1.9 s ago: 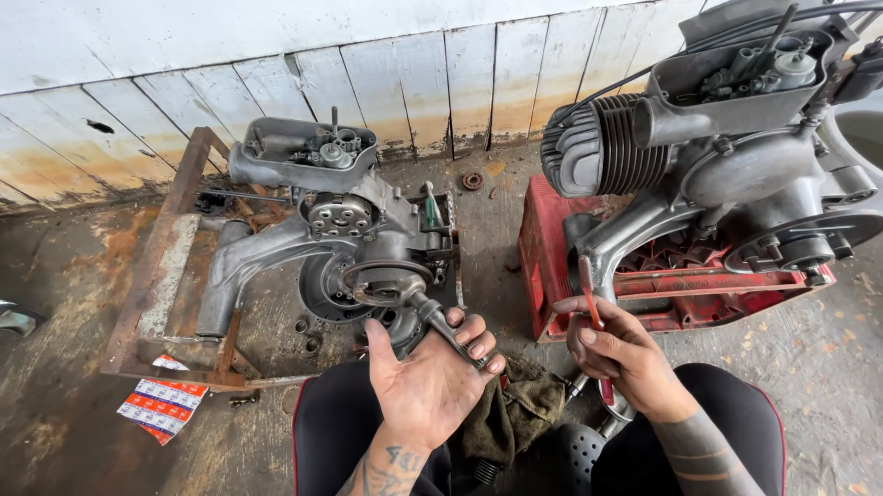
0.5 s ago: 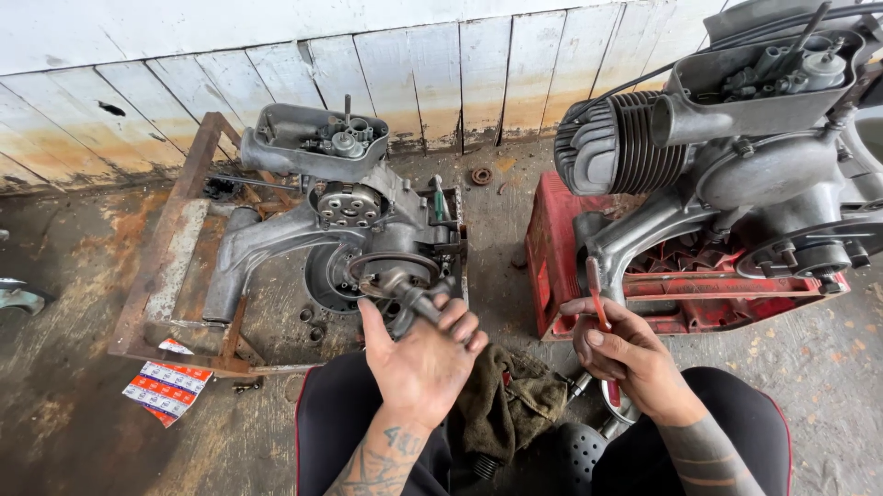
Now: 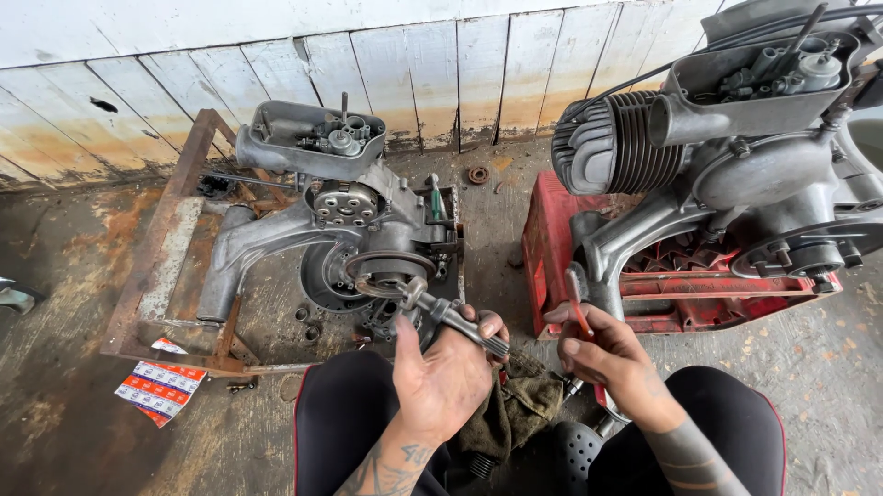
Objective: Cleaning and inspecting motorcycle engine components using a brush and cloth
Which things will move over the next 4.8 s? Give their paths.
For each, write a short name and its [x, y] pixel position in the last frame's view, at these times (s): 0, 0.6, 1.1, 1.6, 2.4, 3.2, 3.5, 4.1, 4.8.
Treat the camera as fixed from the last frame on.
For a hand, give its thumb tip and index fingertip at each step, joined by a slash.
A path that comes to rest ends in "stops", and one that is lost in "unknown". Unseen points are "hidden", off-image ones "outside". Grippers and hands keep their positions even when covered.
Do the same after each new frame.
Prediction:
steel shaft with toothed sector gear: [447, 316] [470, 333] [515, 318] [532, 337] [537, 344] [529, 341] [528, 341] [527, 344] [519, 344]
red-handled wire brush: [585, 328] [528, 346] [574, 338] [597, 338] [592, 341] [587, 339] [590, 342] [590, 340] [583, 347]
left hand: [395, 319]/[470, 319] [463, 359]/[515, 337] [542, 389]/[529, 349] [531, 430]/[501, 285] [507, 377]/[512, 324] [499, 348]/[503, 323] [498, 342]/[504, 317] [502, 351]/[505, 319] [487, 333]/[493, 329]
right hand: [569, 346]/[547, 319] [527, 359]/[506, 357] [575, 334]/[556, 345] [595, 333]/[582, 364] [601, 317]/[601, 362] [590, 327]/[582, 367] [590, 334]/[581, 370] [589, 341]/[576, 368] [576, 360]/[563, 374]

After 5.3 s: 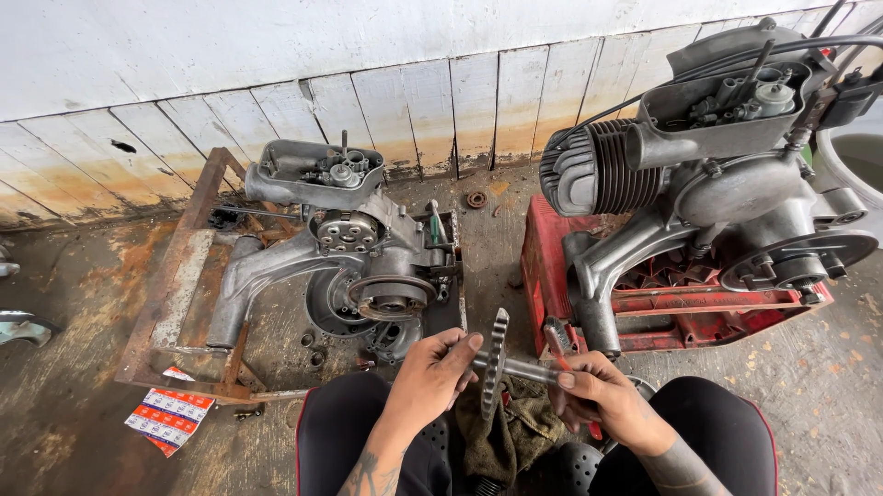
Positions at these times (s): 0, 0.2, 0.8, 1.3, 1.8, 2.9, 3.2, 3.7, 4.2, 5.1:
red-handled wire brush: [571, 372] [568, 369] [574, 358] [571, 355] [571, 352] [569, 358] [579, 363] [581, 366] [577, 355] [585, 362]
left hand: [477, 337]/[476, 371] [475, 334]/[484, 366] [479, 340]/[467, 385] [474, 340]/[479, 364] [474, 346]/[476, 346] [459, 329]/[474, 353] [467, 334]/[475, 362] [477, 340]/[472, 380] [485, 371]/[485, 334] [481, 340]/[480, 377]
right hand: [565, 378]/[558, 406] [562, 370]/[561, 409] [566, 355]/[559, 394] [571, 346]/[552, 379] [567, 358]/[547, 359] [559, 344]/[566, 391] [565, 338]/[576, 388] [575, 330]/[592, 386] [563, 352]/[554, 369] [571, 337]/[583, 383]

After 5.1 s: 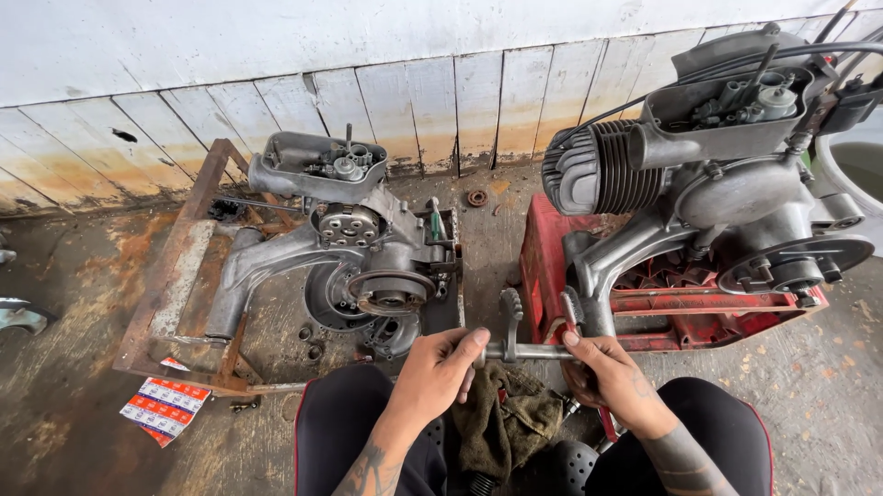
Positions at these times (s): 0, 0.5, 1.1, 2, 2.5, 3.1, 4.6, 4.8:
red-handled wire brush: [585, 358] [586, 358] [598, 344] [582, 362] [578, 363] [590, 341] [585, 356] [590, 345]
left hand: [484, 334]/[481, 370] [476, 329]/[485, 351] [500, 364]/[495, 329] [482, 341]/[487, 349] [473, 328]/[468, 366] [496, 371]/[490, 337] [485, 352]/[484, 348] [497, 378]/[495, 334]
right hand: [572, 334]/[583, 379] [582, 347]/[586, 385] [581, 343]/[569, 354] [569, 356]/[574, 397] [565, 356]/[568, 398] [573, 348]/[572, 359] [566, 341]/[566, 378] [573, 344]/[559, 352]

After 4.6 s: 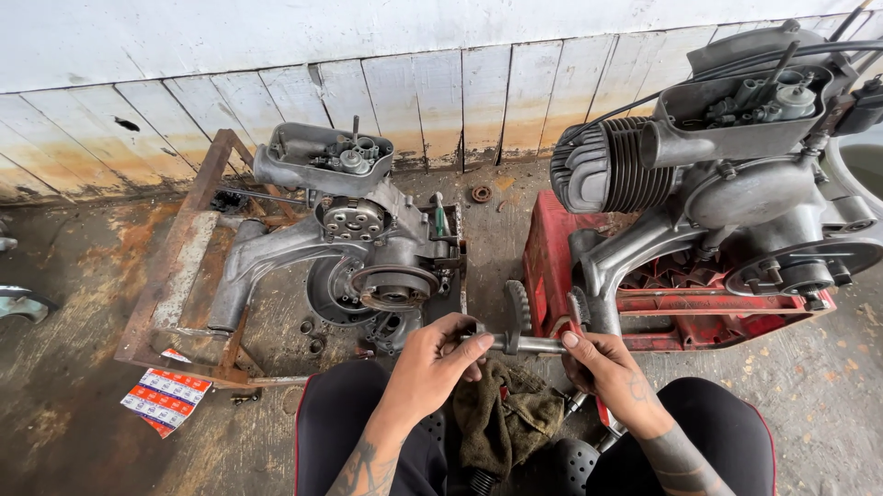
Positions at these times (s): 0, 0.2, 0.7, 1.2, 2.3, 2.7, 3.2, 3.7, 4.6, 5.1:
steel shaft with toothed sector gear: [519, 342] [526, 343] [524, 342] [514, 337] [465, 393] [395, 371] [405, 371] [448, 330] [446, 319] [446, 319]
red-handled wire brush: [589, 350] [594, 339] [590, 341] [585, 340] [551, 347] [537, 327] [513, 329] [593, 359] [598, 398] [630, 394]
dirty olive cloth: [505, 413] [505, 413] [505, 413] [505, 413] [505, 413] [505, 413] [505, 413] [505, 413] [526, 405] [523, 409]
left hand: [489, 344]/[488, 341] [501, 370]/[499, 326] [496, 359]/[495, 327] [490, 346]/[488, 317] [468, 388]/[474, 381] [402, 384]/[404, 383] [407, 387]/[400, 378] [448, 341]/[439, 340] [512, 397]/[501, 376] [500, 381]/[489, 385]
right hand: [570, 335]/[570, 371] [577, 338]/[563, 346] [575, 340]/[556, 345] [567, 340]/[558, 355] [537, 358]/[540, 358] [524, 337]/[530, 333] [509, 340]/[516, 338] [579, 367]/[588, 368] [591, 415]/[595, 397] [617, 401]/[619, 392]

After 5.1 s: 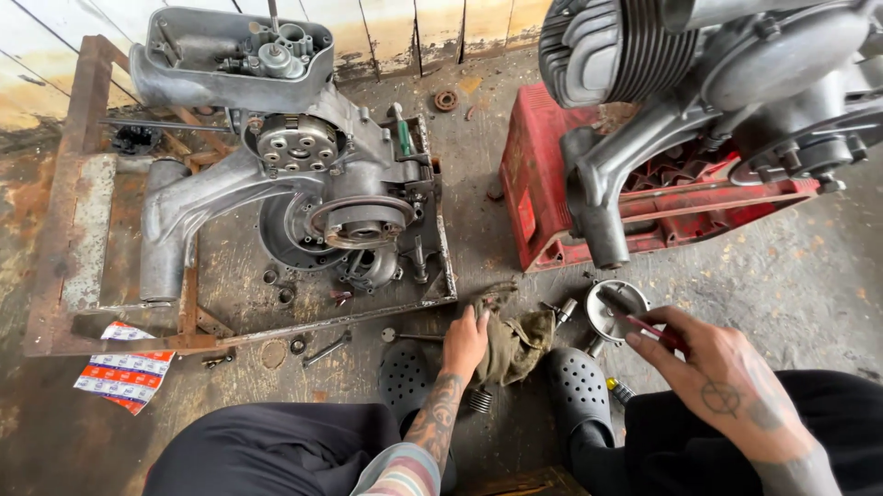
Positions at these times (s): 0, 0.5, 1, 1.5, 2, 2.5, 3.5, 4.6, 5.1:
red-handled wire brush: [651, 331] [593, 334] [571, 297] [592, 298] [648, 319] [664, 341] [717, 364] [881, 370] [738, 357]
dirty olive cloth: [510, 338] [516, 321] [513, 291] [425, 255] [499, 277] [484, 278] [494, 288] [481, 279] [481, 279]
left hand: [485, 314]/[474, 319] [502, 307]/[519, 289] [470, 292]/[478, 281] [402, 236]/[405, 220] [472, 239]/[472, 235] [498, 259]/[494, 253] [577, 215]/[585, 223] [633, 255]/[623, 238] [567, 301]/[567, 278]
right hand: [638, 341]/[636, 328] [588, 341]/[593, 347] [582, 314]/[583, 308] [606, 308]/[606, 296] [650, 336]/[647, 331] [666, 358]/[671, 350] [729, 392]/[716, 357] [867, 410]/outside outside

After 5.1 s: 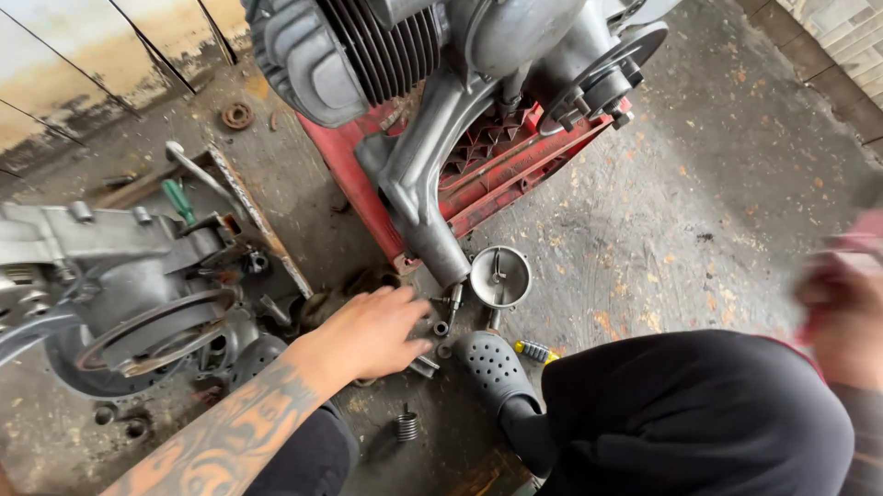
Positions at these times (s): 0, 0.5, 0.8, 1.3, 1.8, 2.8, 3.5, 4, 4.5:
red-handled wire brush: [600, 303] [562, 297] [550, 306] [590, 284] [857, 156] [558, 148] [474, 216] [487, 234] [511, 237]
round aluminium clutch cover: [499, 276] [499, 276] [512, 268] [544, 264] [723, 106] [356, 205] [359, 213] [375, 230] [380, 248]
left hand: [421, 340]/[416, 312] [404, 360]/[394, 336] [393, 358]/[382, 339] [400, 360]/[379, 343] [471, 435]/[475, 210] [224, 288]/[313, 185] [230, 294]/[296, 199] [258, 297]/[293, 192] [234, 301]/[319, 162]
right hand: [790, 259]/[793, 247] [548, 282]/[545, 290] [532, 283]/[531, 287] [582, 278]/[580, 281] [822, 157]/[814, 158] [611, 194]/[565, 166] [576, 254]/[511, 210] [583, 273]/[536, 218] [594, 276]/[559, 229]

